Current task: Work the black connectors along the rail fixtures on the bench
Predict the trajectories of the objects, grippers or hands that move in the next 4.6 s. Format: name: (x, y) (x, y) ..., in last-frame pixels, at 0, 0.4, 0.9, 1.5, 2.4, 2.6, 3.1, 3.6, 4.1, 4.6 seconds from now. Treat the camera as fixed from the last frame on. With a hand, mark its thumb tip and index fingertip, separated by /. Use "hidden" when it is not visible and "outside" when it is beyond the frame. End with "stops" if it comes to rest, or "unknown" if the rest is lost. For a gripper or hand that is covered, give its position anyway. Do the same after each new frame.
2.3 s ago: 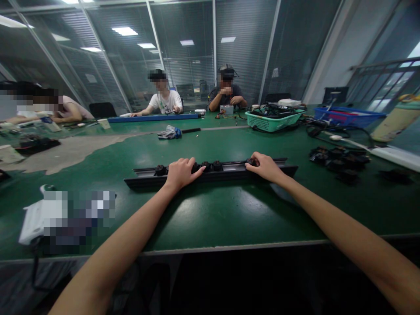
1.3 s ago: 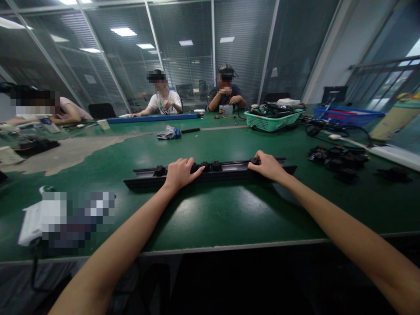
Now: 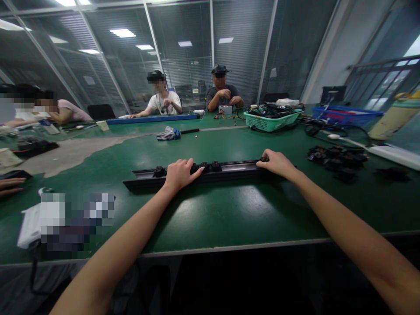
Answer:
black plastic connector: (264, 159) (269, 159) (273, 158) (280, 158) (299, 161) (301, 162) hidden hidden hidden hidden
right hand: (257, 163)/(263, 161) (261, 162)/(267, 160) (265, 162)/(271, 160) (271, 161)/(278, 160) (290, 161)/(297, 160) (293, 163)/(298, 163) unknown

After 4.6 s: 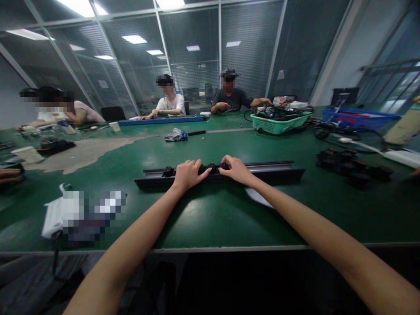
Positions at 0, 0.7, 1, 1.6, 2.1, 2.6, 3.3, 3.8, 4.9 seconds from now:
black plastic connector: (224, 166) (227, 166) (228, 166) (231, 165) (232, 165) (233, 164) (236, 165) (238, 164) (242, 165)
right hand: (219, 170)/(222, 166) (221, 170)/(225, 166) (223, 169)/(226, 166) (224, 170)/(229, 166) (227, 169)/(230, 165) (227, 170)/(232, 166) (231, 169)/(234, 165) (232, 169)/(236, 165) (235, 167)/(239, 166)

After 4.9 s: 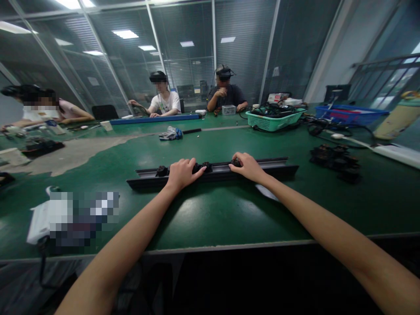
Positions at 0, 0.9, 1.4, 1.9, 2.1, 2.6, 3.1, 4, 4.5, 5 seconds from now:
black plastic connector: (237, 163) (239, 162) (240, 161) (241, 161) (242, 161) (243, 161) (245, 160) (250, 160) stops
right hand: (230, 166)/(234, 164) (231, 166)/(236, 164) (234, 165)/(238, 164) (234, 165)/(238, 163) (235, 165)/(238, 163) (237, 165)/(240, 163) (239, 165)/(242, 162) (244, 165)/(247, 161) (245, 165)/(248, 161) (247, 166)/(250, 161)

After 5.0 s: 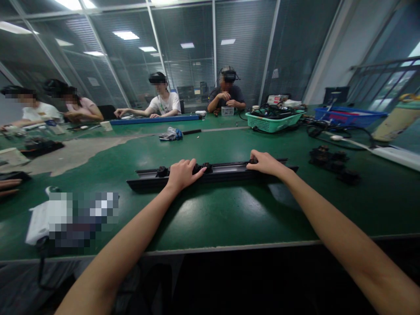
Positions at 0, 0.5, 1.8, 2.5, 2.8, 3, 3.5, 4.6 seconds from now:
black plastic connector: (253, 161) (255, 161) (258, 161) (260, 161) (261, 161) (264, 160) (267, 160) (274, 159)
right hand: (247, 167)/(251, 162) (248, 166)/(252, 162) (253, 164)/(255, 161) (253, 162)/(259, 163) (255, 163)/(259, 162) (258, 163)/(262, 162) (260, 163)/(264, 161) (268, 163)/(272, 161)

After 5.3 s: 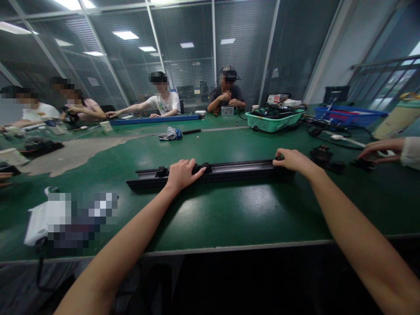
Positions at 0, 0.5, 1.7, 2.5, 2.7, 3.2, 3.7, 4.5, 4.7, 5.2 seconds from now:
black plastic connector: (280, 158) (283, 157) (296, 157) (300, 162) (305, 159) hidden hidden hidden hidden hidden
right hand: (273, 162)/(277, 160) (276, 162)/(280, 160) (290, 161)/(293, 159) (295, 164)/(297, 161) (301, 158)/(308, 155) (298, 145)/(299, 141) (206, 174)/(207, 167) (201, 171)/(206, 167) (202, 170)/(207, 168) (205, 169)/(210, 168)

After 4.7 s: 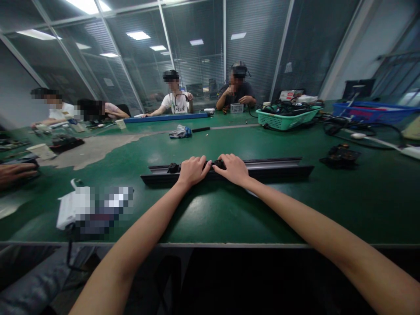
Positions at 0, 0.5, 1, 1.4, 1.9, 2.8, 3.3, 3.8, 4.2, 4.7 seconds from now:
black plastic connector: (219, 164) (222, 163) (225, 162) (226, 162) (228, 162) (232, 161) (242, 161) (254, 159) (272, 159) (279, 157)
right hand: (213, 166)/(218, 164) (217, 166)/(221, 164) (220, 165)/(224, 164) (222, 164)/(225, 162) (223, 163)/(227, 162) (227, 163)/(231, 160) (236, 163)/(241, 160) (246, 163)/(250, 162) (262, 162)/(268, 161) (272, 161)/(277, 159)

